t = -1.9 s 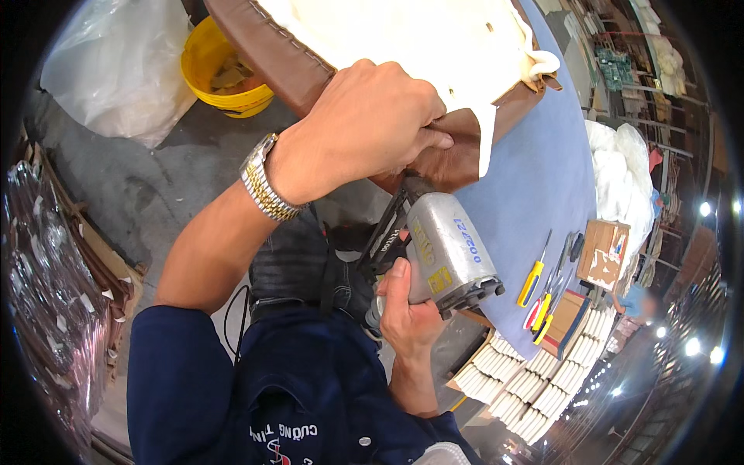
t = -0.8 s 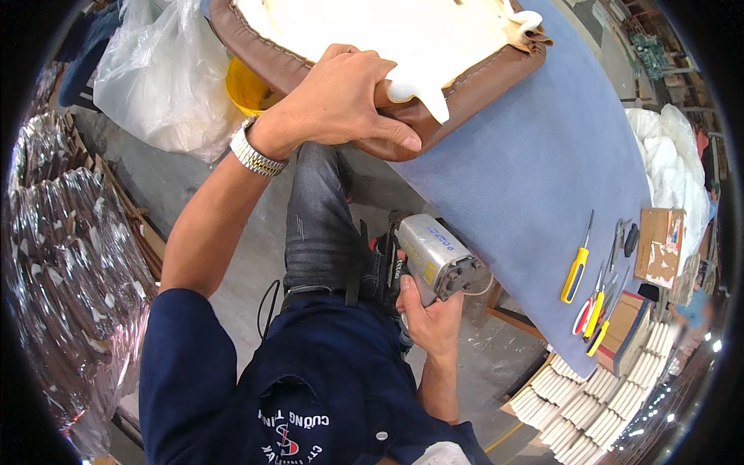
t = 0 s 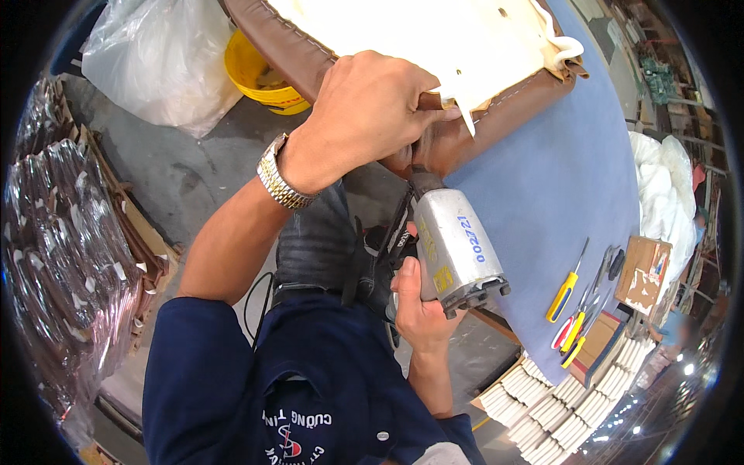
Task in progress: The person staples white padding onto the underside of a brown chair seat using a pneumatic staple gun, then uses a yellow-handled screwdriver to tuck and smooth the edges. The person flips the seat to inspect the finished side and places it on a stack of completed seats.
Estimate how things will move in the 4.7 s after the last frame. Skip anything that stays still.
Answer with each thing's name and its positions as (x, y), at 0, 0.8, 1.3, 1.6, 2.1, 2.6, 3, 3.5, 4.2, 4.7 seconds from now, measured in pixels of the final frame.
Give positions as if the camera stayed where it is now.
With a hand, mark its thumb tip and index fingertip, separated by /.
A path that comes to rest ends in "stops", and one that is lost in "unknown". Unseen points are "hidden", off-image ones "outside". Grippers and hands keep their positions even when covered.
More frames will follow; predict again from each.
brown chair seat with white padding: (418, 33) (413, 38) (439, 19) (436, 23) (407, 43) (409, 41) (400, 39) (423, 50) (435, 26) (410, 41)
silver pneumatic staple gun: (448, 248) (449, 222) (406, 265) (423, 253) (433, 247) (444, 236) (456, 252) (437, 218) (404, 248) (413, 246)
left hand: (454, 114)/(416, 96) (425, 120)/(432, 95) (421, 148)/(402, 100) (397, 151)/(391, 107) (419, 133)/(401, 110) (420, 121)/(407, 103) (417, 133)/(409, 115) (403, 128)/(421, 118) (403, 141)/(363, 107) (406, 129)/(377, 114)
right hand: (409, 261)/(436, 229) (418, 252)/(422, 230) (388, 297)/(393, 285) (399, 284)/(405, 273) (401, 269)/(431, 236) (402, 252)/(424, 217) (411, 269)/(417, 233) (394, 253)/(413, 223) (388, 284)/(408, 254) (368, 282)/(385, 255)

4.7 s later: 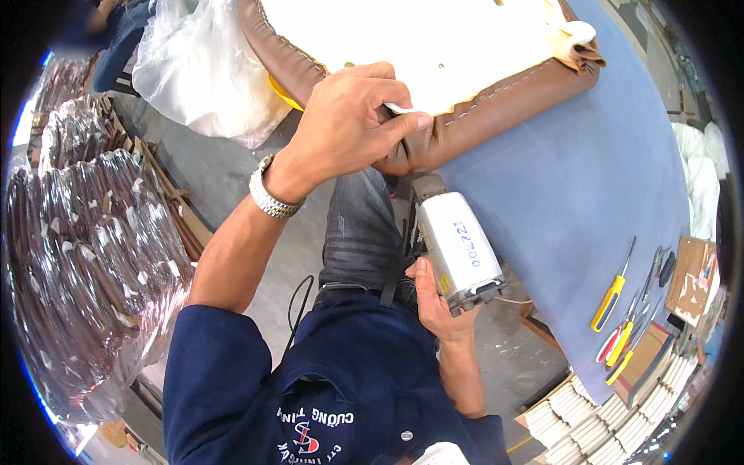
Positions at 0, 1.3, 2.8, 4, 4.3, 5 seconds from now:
brown chair seat with white padding: (418, 41) (415, 32) (418, 18) (413, 41) (420, 27) (424, 21)
silver pneumatic staple gun: (453, 246) (443, 214) (595, 240) stops
yellow-handled screwdriver: (613, 292) (613, 292) (633, 298) (478, 224) (431, 224) (424, 216)
left hand: (427, 125)/(400, 113) (407, 110)/(393, 100) (437, 113)/(414, 71) (441, 122)/(428, 105) (431, 102)/(420, 86) (431, 95)/(423, 82)
right hand: (404, 279)/(420, 252) (411, 250)/(433, 210) (637, 296)/(638, 288) (479, 251)/(489, 209) (456, 234)/(425, 215) (440, 233)/(423, 210)

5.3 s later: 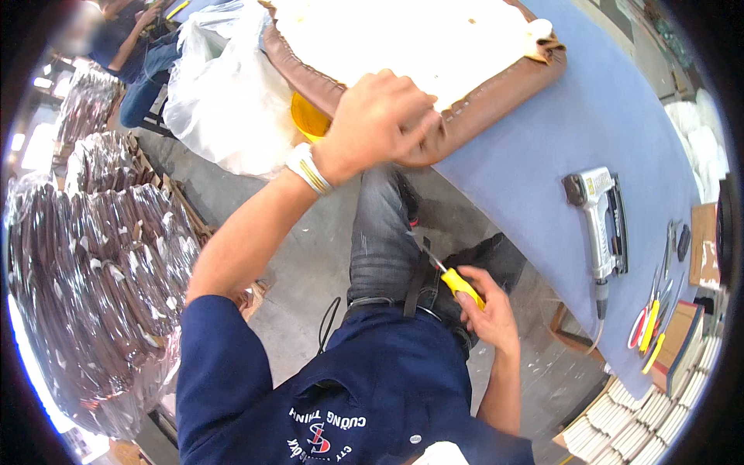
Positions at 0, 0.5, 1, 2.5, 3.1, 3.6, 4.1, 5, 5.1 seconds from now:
brown chair seat with white padding: (407, 41) (408, 48) (413, 46) (421, 58) (414, 51) (413, 33) (415, 42) (415, 56) (414, 55)
yellow-handled screwdriver: (453, 279) (535, 292) (469, 213) (456, 183) (439, 198) (448, 218) (405, 241) (450, 179) (438, 185)
left hand: (430, 121)/(431, 103) (428, 138)/(444, 119) (434, 119)/(415, 99) (440, 117)/(420, 106) (426, 100)/(414, 95) (398, 81)/(393, 61) (339, 155)/(354, 154) (440, 123)/(423, 109) (439, 121)/(430, 107)
right hand: (461, 294)/(460, 271) (542, 315)/(546, 282) (488, 261)/(485, 212) (485, 245)/(473, 193) (442, 229)/(443, 203) (435, 235)/(432, 200) (413, 267)/(415, 231) (479, 237)/(466, 191) (458, 234)/(458, 193)

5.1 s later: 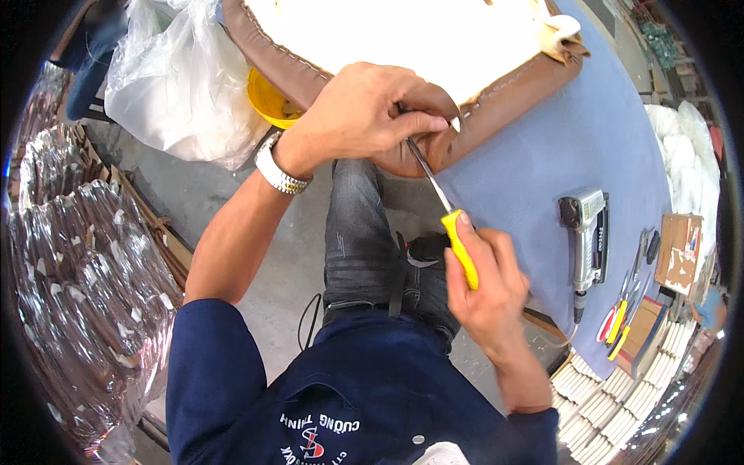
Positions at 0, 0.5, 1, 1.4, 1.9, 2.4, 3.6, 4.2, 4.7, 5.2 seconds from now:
brown chair seat with white padding: (401, 35) (397, 12) (398, 2) (400, 5) (419, 11) (437, 40) (421, 56) (423, 71) (417, 84) (415, 58)
silver pneumatic staple gun: (586, 235) (586, 235) (586, 235) (586, 235) (586, 235) (586, 235) (491, 267) (476, 264) (483, 283) (484, 254)
yellow-handled screwdriver: (453, 226) (438, 214) (420, 220) (500, 231) (552, 292) (615, 256) stops
left hand: (440, 127)/(428, 107) (425, 90)/(409, 73) (417, 80)/(387, 64) (430, 82)/(398, 65) (512, 100)/(485, 100) (447, 132)/(439, 126) (439, 158)/(422, 145) (451, 159)/(437, 137) (446, 168)/(446, 142) (416, 113)/(416, 87)
right hand: (452, 252)/(457, 212) (437, 229)/(438, 195) (417, 234)/(417, 202) (488, 248)/(498, 204) (557, 295)/(565, 273) (603, 260)/(615, 247) (452, 289)/(468, 272) (436, 280)/(449, 256) (422, 306)/(432, 284) (442, 276)/(455, 249)

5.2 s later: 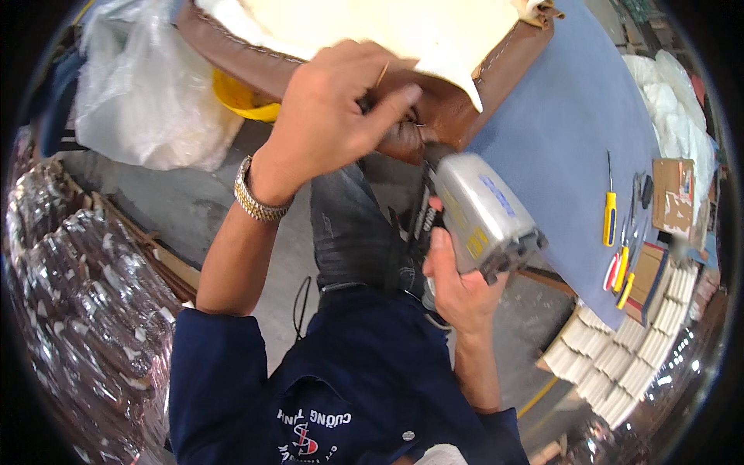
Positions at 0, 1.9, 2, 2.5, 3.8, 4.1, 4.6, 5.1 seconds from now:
brown chair seat with white padding: (378, 26) (437, 23) (432, 16) (425, 17) (435, 19) (426, 20) (415, 28) (437, 18)
silver pneumatic staple gun: (477, 215) (483, 230) (479, 214) (484, 196) (467, 224) (464, 220) (475, 224) (461, 238)
left hand: (384, 75)/(380, 49) (454, 110)/(443, 85) (458, 103)/(446, 81) (457, 100)/(444, 90) (449, 102)/(419, 80) (452, 100)/(425, 81) (445, 111)/(425, 101) (436, 97)/(407, 78)
right hand: (435, 244)/(445, 213) (441, 253)/(458, 214) (438, 238)/(457, 200) (441, 226)/(460, 187) (418, 249)/(428, 226) (411, 247)/(421, 219) (415, 260)/(428, 223) (425, 264)/(443, 230)

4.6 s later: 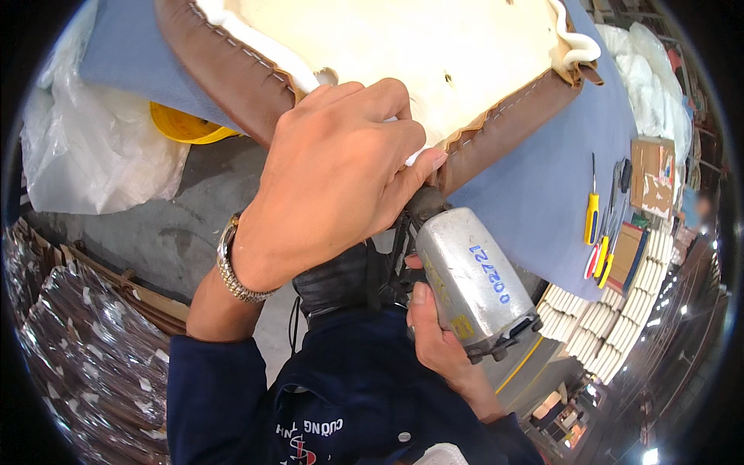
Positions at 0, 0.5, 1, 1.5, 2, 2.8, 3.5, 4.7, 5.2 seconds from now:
brown chair seat with white padding: (389, 46) (422, 33) (425, 33) (410, 40) (407, 55) (432, 24) outside (396, 42) (387, 20)
silver pneumatic staple gun: (465, 279) (452, 282) (449, 269) (446, 270) (456, 268) (559, 187) (592, 235) stops
yellow-handled screwdriver: (593, 207) (593, 207) (593, 207) (593, 207) (593, 207) (593, 207) (573, 242) (456, 249) (429, 258)
left hand: (433, 164)/(407, 151) (420, 144)/(381, 117) (415, 136)/(376, 131) (422, 138)/(381, 132) (416, 154)/(386, 156) (434, 104)/(385, 104) (209, 40)/(162, 36) (222, 56)/(201, 27) (214, 46)/(198, 21)
right hand: (404, 309)/(414, 271) (413, 301)/(429, 270) (400, 298)/(433, 246) (390, 292)/(430, 241) (400, 298)/(423, 249) (554, 208)/(571, 181) (564, 252)/(591, 231) (449, 269)/(459, 236) (428, 277)/(421, 241)

